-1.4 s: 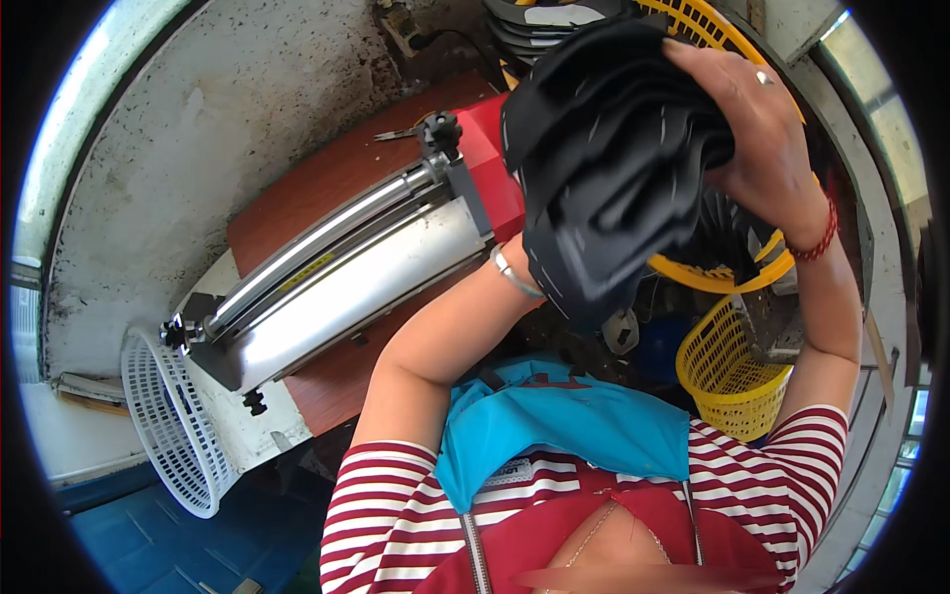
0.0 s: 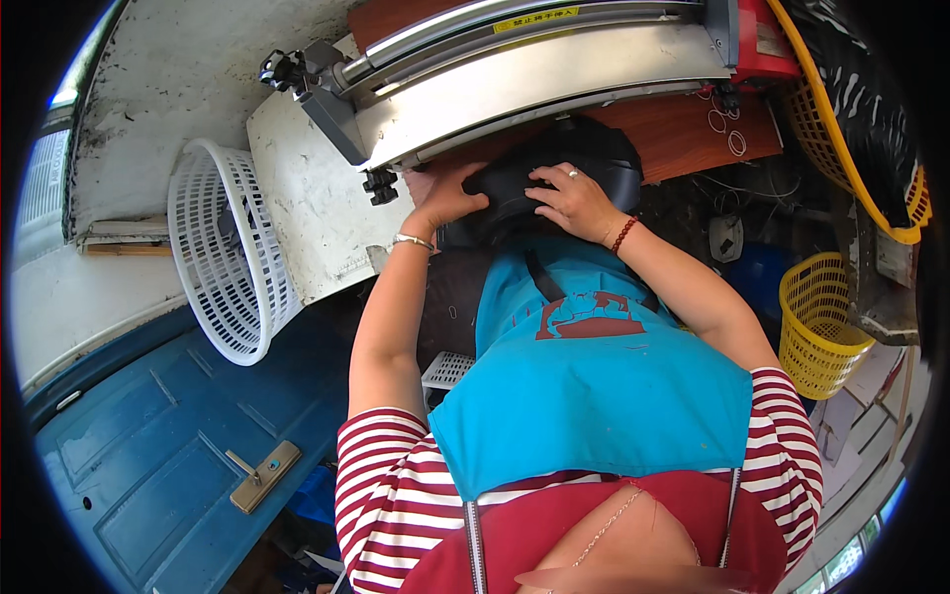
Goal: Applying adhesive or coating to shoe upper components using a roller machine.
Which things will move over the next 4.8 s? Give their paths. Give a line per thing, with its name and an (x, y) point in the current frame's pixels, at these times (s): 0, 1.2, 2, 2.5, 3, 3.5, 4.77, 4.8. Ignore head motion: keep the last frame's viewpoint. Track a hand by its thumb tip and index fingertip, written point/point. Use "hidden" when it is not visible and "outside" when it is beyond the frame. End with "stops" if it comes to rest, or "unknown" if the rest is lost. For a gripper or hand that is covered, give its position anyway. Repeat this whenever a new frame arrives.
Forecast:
stack of black shoe upper pieces: (542, 181) (506, 185) stops
black shoe upper piece: hidden (548, 63) outside hidden hidden hidden hidden hidden
black shoe upper piece: hidden hidden hidden (611, 61) outside hidden hidden hidden
left hand: (485, 204)/(486, 168) (481, 5)/(462, 25) outside outside/(466, 1) outside (456, 5)/(455, 10) outside outside
right hand: (542, 210)/(529, 191) (601, 92)/(605, 86) (566, 181)/(564, 171) (541, 149)/(543, 134) (561, 179)/(556, 167) (534, 139)/(537, 121) (534, 178)/(537, 168) (535, 179)/(537, 169)

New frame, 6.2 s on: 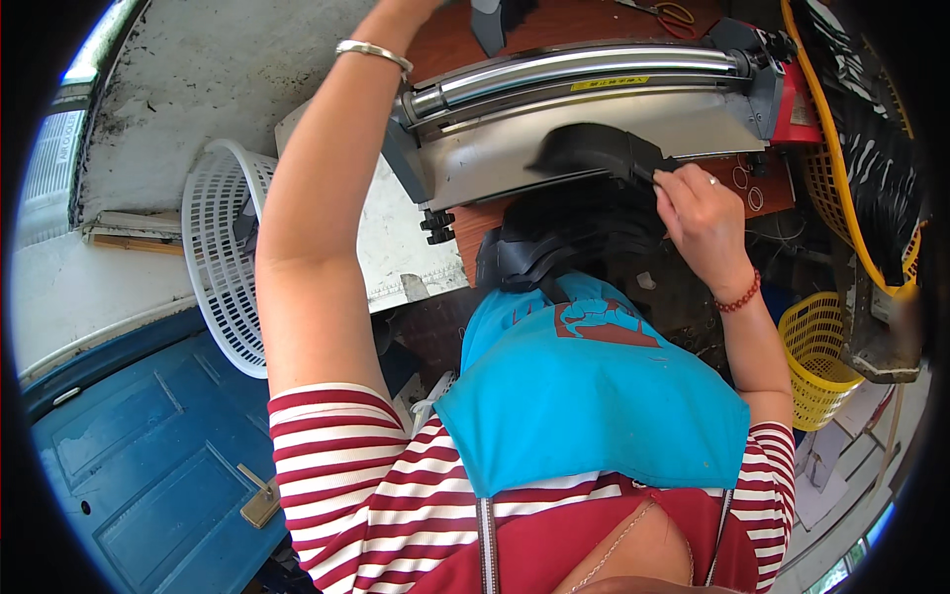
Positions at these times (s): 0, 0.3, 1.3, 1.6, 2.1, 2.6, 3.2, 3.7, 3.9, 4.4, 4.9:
bunch of dark shoe upper pieces: (497, 21) (487, 22) (463, 27) (515, 35) outside (184, 248) hidden hidden hidden hidden hidden
black shoe upper piece: (601, 150) (648, 120) hidden hidden hidden hidden hidden hidden hidden hidden hidden
black shoe upper piece: hidden hidden (598, 114) (655, 103) hidden hidden hidden hidden hidden hidden hidden
black shoe upper piece: hidden hidden hidden hidden hidden (552, 245) (583, 147) (652, 104) (617, 27) hidden hidden
black shoe upper piece: hidden hidden hidden hidden hidden hidden hidden hidden hidden (597, 109) (612, 23)
left hand: outside (520, 41)/(520, 41) (544, 44)/(524, 60) (528, 19)/(508, 16) outside (215, 257)/(193, 245) (489, 52)/(495, 25) (507, 6)/(514, 5) outside (530, 50)/(525, 54) outside
right hand: (661, 195)/(661, 183) (612, 181)/(604, 167) (635, 158)/(632, 143) (589, 224)/(584, 209) (603, 224)/(600, 215) (622, 243)/(611, 232) (653, 186)/(642, 166) (582, 235)/(579, 220) (586, 240)/(576, 226) (626, 156)/(616, 135) (577, 218)/(567, 205)

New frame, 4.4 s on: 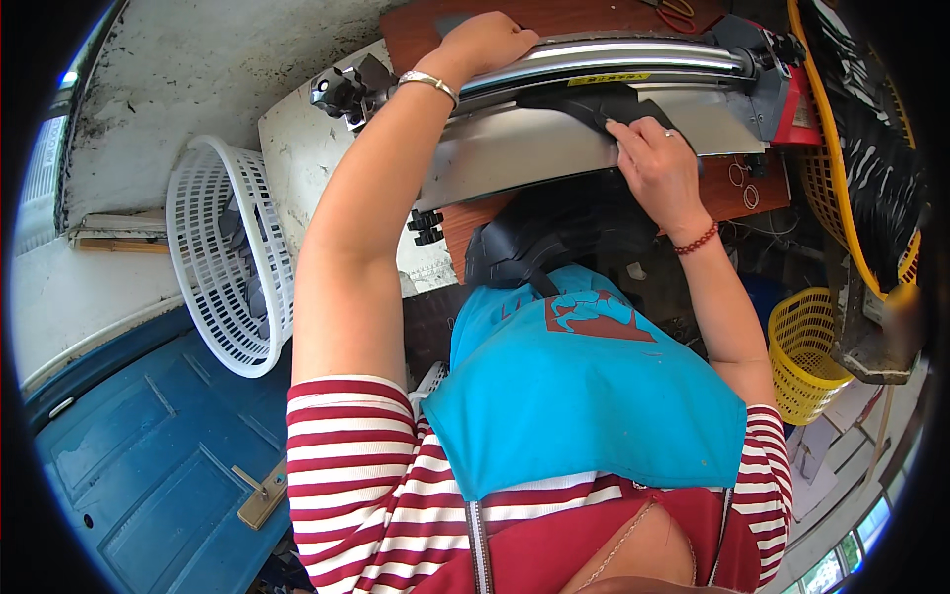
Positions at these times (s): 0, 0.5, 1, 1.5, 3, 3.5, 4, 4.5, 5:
bunch of dark shoe upper pieces: hidden (530, 14) (442, 20) (543, 11) (540, 16) (533, 26) (532, 26) (531, 25) (526, 13)
black shoe upper piece: (594, 105) (613, 17) hidden hidden hidden hidden hidden hidden hidden
black shoe upper piece: hidden hidden (583, 109) (618, 22) hidden hidden hidden hidden hidden
black shoe upper piece: hidden hidden hidden hidden (602, 109) (656, 92) hidden hidden hidden
black shoe upper piece: hidden hidden hidden hidden hidden hidden (602, 162) (671, 107) hidden
left hand: (524, 41)/(517, 46) outside (516, 45)/(513, 53) outside (541, 43)/(532, 44) outside (514, 7)/(524, 8) (531, 4)/(519, 7) outside
right hand: (623, 154)/(613, 134) (569, 214)/(558, 201) (635, 150)/(627, 131) (580, 225)/(575, 214) (633, 156)/(631, 142) (566, 263)/(560, 247) (659, 210)/(651, 191) (574, 254)/(567, 231) (596, 263)/(589, 250)

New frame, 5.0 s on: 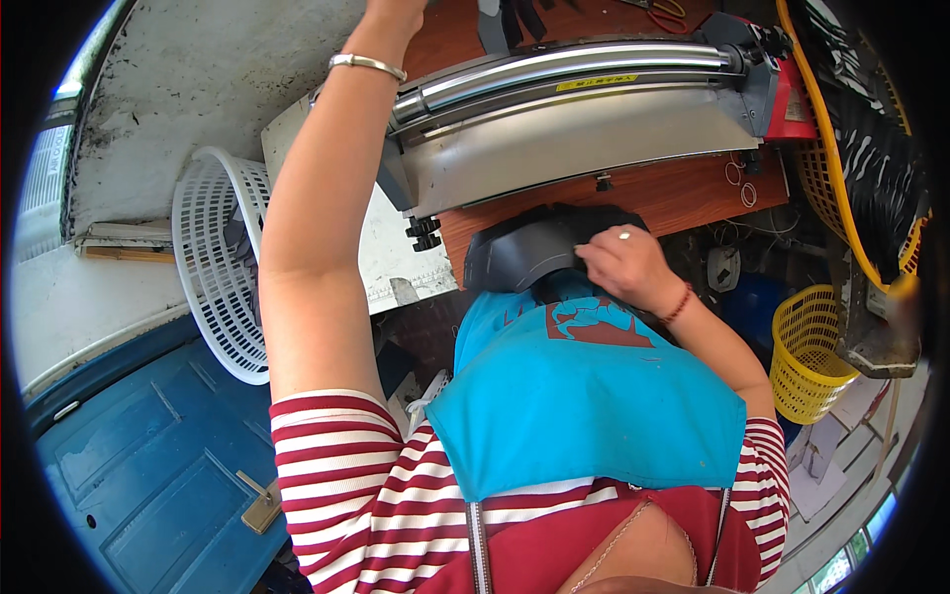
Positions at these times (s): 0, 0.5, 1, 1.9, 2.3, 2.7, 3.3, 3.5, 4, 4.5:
bunch of dark shoe upper pieces: (512, 21) (446, 25) (523, 23) (510, 38) (507, 31) (527, 33) (510, 28) (487, 29) (508, 39) (505, 19)
black shoe upper piece: (537, 249) (642, 124) (606, 19) hidden hidden hidden hidden hidden hidden hidden
black shoe upper piece: hidden hidden hidden (647, 109) (615, 23) hidden hidden hidden hidden hidden
black shoe upper piece: hidden hidden hidden hidden (525, 244) (579, 116) (596, 21) (584, 10) hidden hidden
black shoe upper piece: hidden hidden hidden hidden hidden hidden (525, 247) (578, 195) (647, 113) (610, 6)
left hand: outside (509, 48)/(507, 43) outside (507, 20)/(496, 13) outside (520, 49)/(521, 53) outside outside (509, 37)/(507, 28) outside
right hand: (591, 265)/(583, 252) (582, 213)/(577, 195) (567, 261)/(561, 247) (558, 256)/(549, 237) (591, 261)/(578, 250) (623, 164)/(614, 146) (567, 259)/(558, 248) (656, 231)/(649, 215) (575, 239)/(565, 222) (603, 247)/(589, 236)

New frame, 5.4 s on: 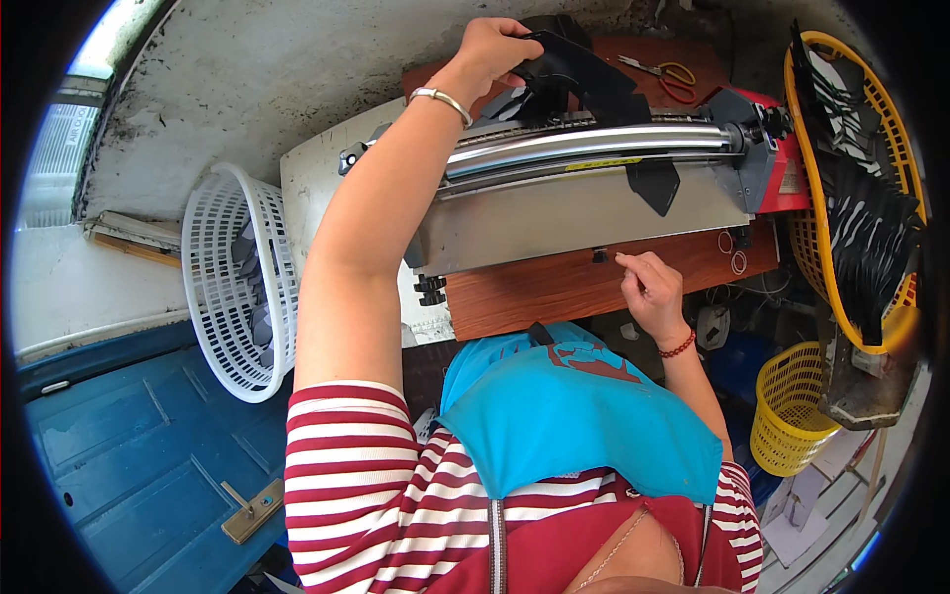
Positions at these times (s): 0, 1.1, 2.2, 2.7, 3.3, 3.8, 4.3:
stack of black and grey shoe upper pieces: (834, 101) (834, 101) (821, 100) (834, 97) (819, 104) (818, 113) (830, 128)
bunch of dark shoe upper pieces: (546, 77) (207, 231) hidden hidden hidden hidden hidden
left hand: (538, 51)/(535, 47) (208, 240)/(204, 222) (374, 43)/(368, 2) (815, 48)/(818, 38) (813, 87)/(807, 82) (820, 87)/(807, 83) (828, 96)/(826, 107)
right hand: (629, 273)/(620, 260) (533, 295)/(527, 284) (820, 137)/(822, 93) (818, 116)/(808, 96) (834, 120)/(833, 92) (832, 121)/(831, 105) (836, 129)/(832, 111)

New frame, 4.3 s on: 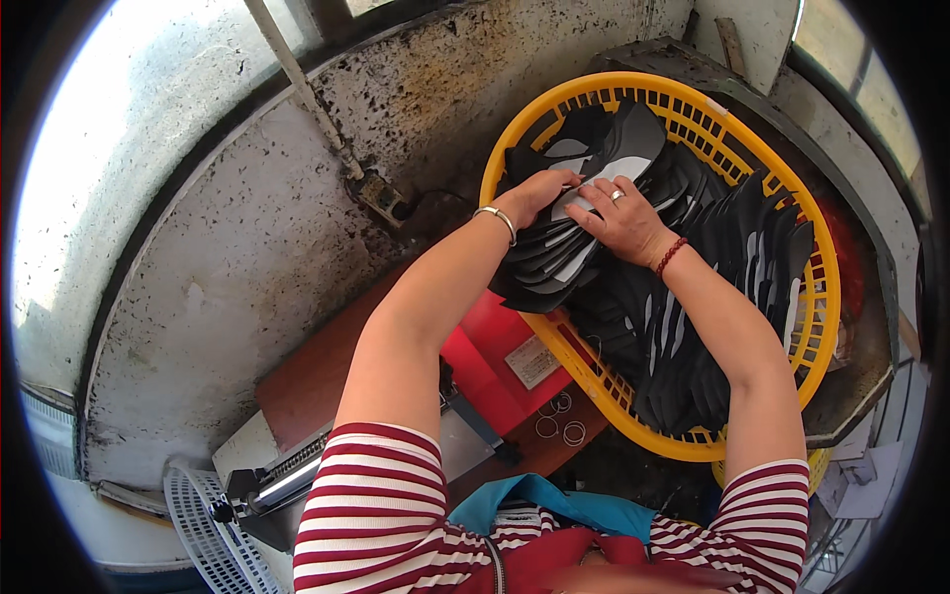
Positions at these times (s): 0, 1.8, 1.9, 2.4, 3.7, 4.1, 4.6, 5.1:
stack of black and grey shoe upper pieces: (586, 223) (618, 573) outside outside (374, 556) (365, 559) (350, 571) (350, 571)
black shoe upper piece: hidden hidden hidden hidden hidden hidden (384, 554) (347, 484)
left hand: (573, 177)/(585, 186) outside outside outside (403, 541)/(419, 532) (397, 554)/(404, 549) (377, 586)/(368, 586) (312, 444)/(311, 437)
right hand: (592, 219)/(569, 208) (661, 590)/(659, 427) outside/(588, 483) outside/(291, 587) (431, 543)/(393, 526) (435, 552)/(396, 542) (423, 553)/(393, 549) (393, 498)/(369, 489)

